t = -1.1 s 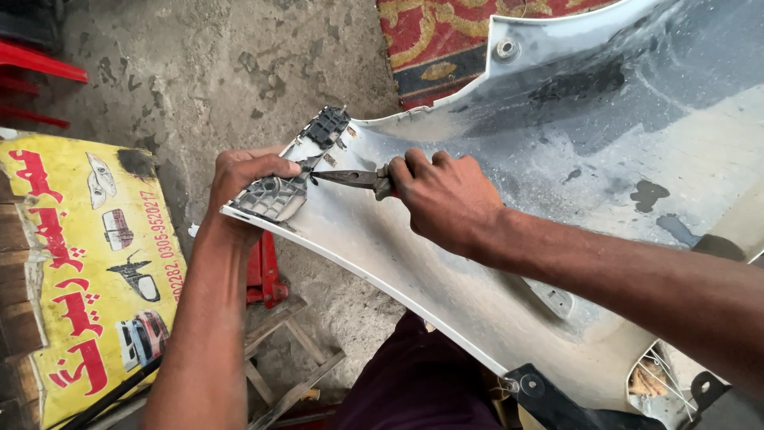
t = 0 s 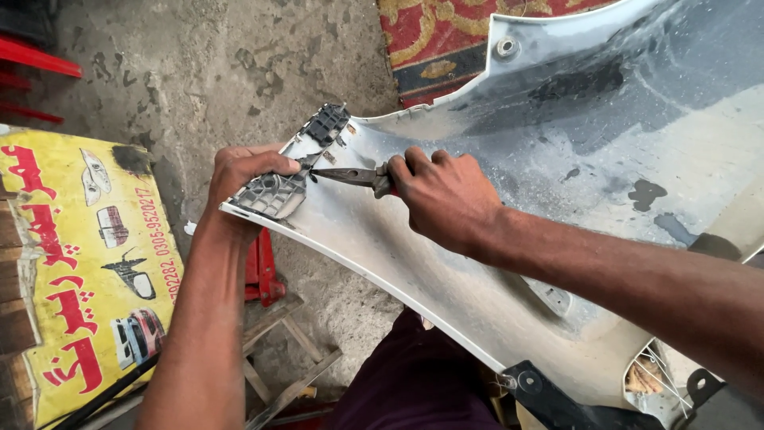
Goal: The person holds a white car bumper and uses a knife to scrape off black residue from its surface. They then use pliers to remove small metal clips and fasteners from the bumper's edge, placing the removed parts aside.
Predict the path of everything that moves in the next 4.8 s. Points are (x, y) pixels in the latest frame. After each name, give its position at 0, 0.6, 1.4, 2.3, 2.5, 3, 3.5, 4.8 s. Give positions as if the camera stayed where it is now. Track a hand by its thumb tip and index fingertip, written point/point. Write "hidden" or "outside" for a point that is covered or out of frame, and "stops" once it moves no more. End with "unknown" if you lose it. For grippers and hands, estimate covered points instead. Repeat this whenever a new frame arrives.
white car bumper: (573, 179) (573, 179) (583, 151) (562, 216) (559, 218) (551, 220) (564, 215) (586, 179)
red-handled needle-nose pliers: (380, 179) (382, 177) (527, 177) (535, 168) stops
left hand: (295, 175)/(299, 160) (297, 172)/(302, 158) (300, 170)/(306, 159) (295, 167)/(278, 167) (295, 171)/(285, 167) (292, 174)/(287, 168) (297, 181)/(286, 180) (303, 171)/(310, 160)
right hand: (420, 198)/(402, 166) (422, 188)/(407, 170) (536, 201)/(544, 178) outside outside outside outside (351, 117)/(335, 165)

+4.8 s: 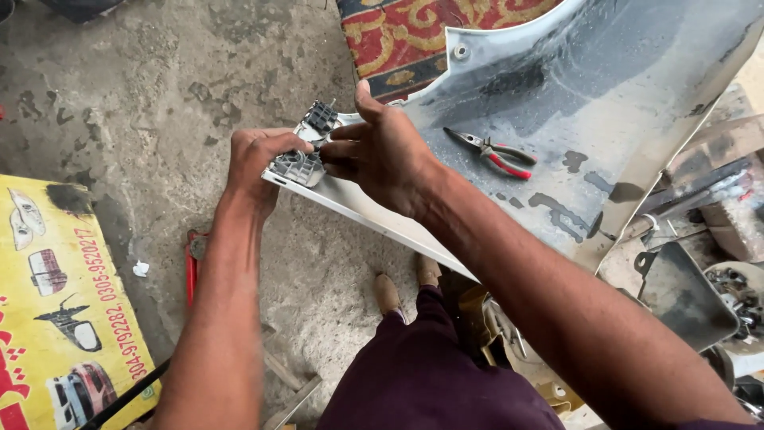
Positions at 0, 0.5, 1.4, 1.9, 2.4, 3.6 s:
right hand: (362, 82)/(336, 139) (340, 97)/(336, 142) (368, 83)/(335, 144) (319, 112)/(315, 150) (312, 105)/(316, 146) (337, 86)/(330, 135)

